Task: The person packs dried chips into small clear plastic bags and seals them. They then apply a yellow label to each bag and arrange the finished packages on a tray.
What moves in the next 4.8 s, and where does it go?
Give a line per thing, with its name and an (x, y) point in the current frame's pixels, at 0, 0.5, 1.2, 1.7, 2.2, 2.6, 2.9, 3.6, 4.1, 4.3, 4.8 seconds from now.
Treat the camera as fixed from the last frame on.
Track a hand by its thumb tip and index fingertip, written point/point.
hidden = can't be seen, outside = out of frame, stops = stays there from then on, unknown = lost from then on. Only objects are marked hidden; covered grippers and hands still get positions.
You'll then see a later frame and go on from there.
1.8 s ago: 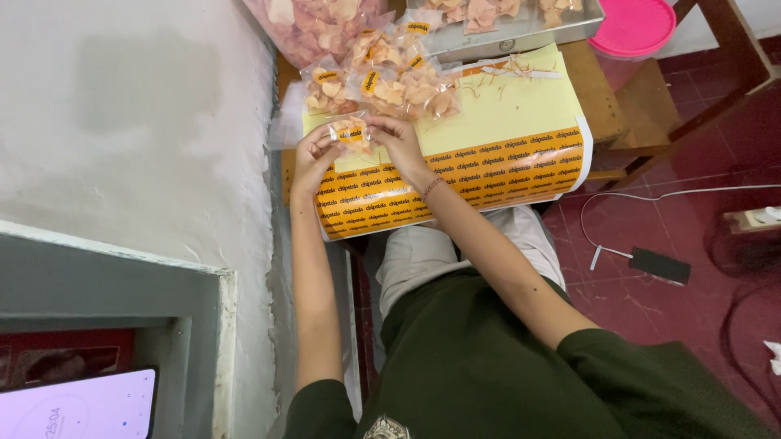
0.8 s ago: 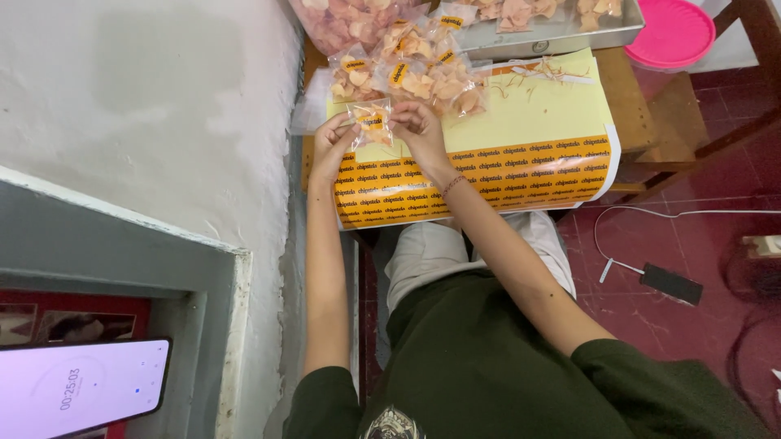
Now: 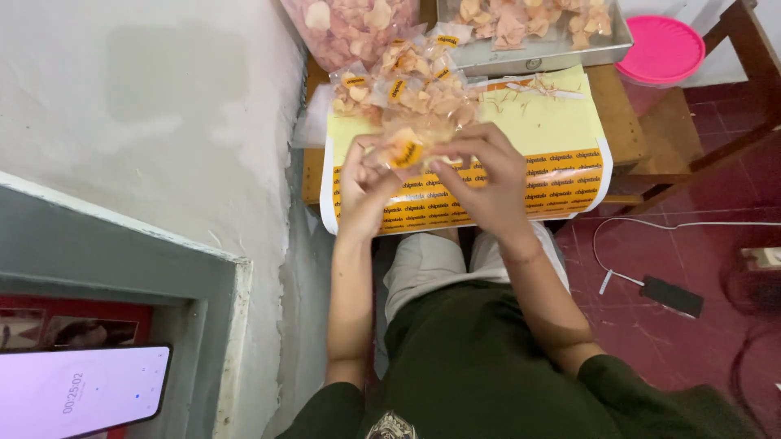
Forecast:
small clear bag of chips with yellow label: (404, 151) (446, 212) (451, 226) (450, 233) (440, 230) (447, 226) (446, 223) (454, 218) (464, 197) (455, 193) (454, 209)
left hand: (411, 170)/(395, 141) (448, 216)/(454, 184) (455, 234)/(459, 208) (456, 229)/(464, 208) (441, 218)/(446, 190) (459, 253)/(450, 179) (451, 248)/(441, 180) (464, 252)/(440, 203) (462, 227)/(450, 230) (450, 224)/(445, 221) (459, 233)/(452, 238)
right hand: (428, 160)/(432, 145) (472, 212)/(471, 199) (473, 229)/(473, 224) (468, 236)/(465, 240) (455, 252)/(457, 239) (465, 251)/(466, 244) (459, 248)/(462, 241) (469, 250)/(480, 213) (477, 225)/(494, 215) (474, 218)/(485, 192) (467, 234)/(480, 228)

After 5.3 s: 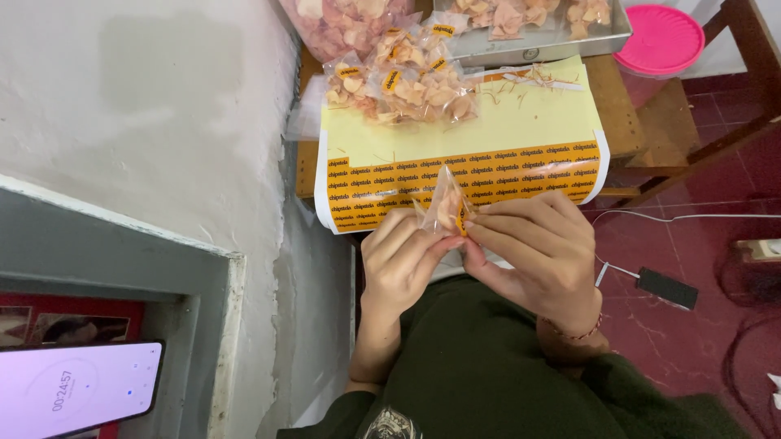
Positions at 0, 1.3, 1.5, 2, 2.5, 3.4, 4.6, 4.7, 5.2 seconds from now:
left hand: (459, 235)/(444, 236) (460, 227)/(451, 231) (459, 227)/(449, 234) (455, 232)/(453, 233) (456, 230)/(457, 229) (446, 227)/(451, 224) (443, 228)/(447, 225) (440, 229)/(443, 228) (425, 228)/(433, 227)
right hand: (465, 232)/(469, 232) (469, 219)/(464, 224) (472, 218)/(465, 223) (473, 223)/(468, 227) (472, 212)/(468, 222) (489, 199)/(489, 204) (484, 201)/(491, 207) (488, 200)/(495, 206) (514, 180)/(525, 185)

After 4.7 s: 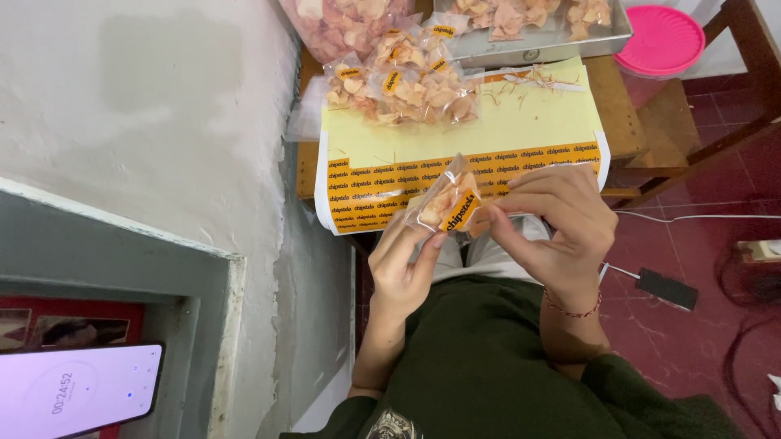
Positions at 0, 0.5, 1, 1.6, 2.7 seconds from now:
left hand: (441, 230)/(443, 229) (425, 229)/(433, 228) (424, 224)/(440, 225) (451, 229)/(438, 214) (428, 230)/(430, 216)
right hand: (488, 200)/(495, 207) (515, 180)/(525, 185) (491, 202)/(491, 187) (486, 208)/(494, 196) (489, 212)/(479, 216)

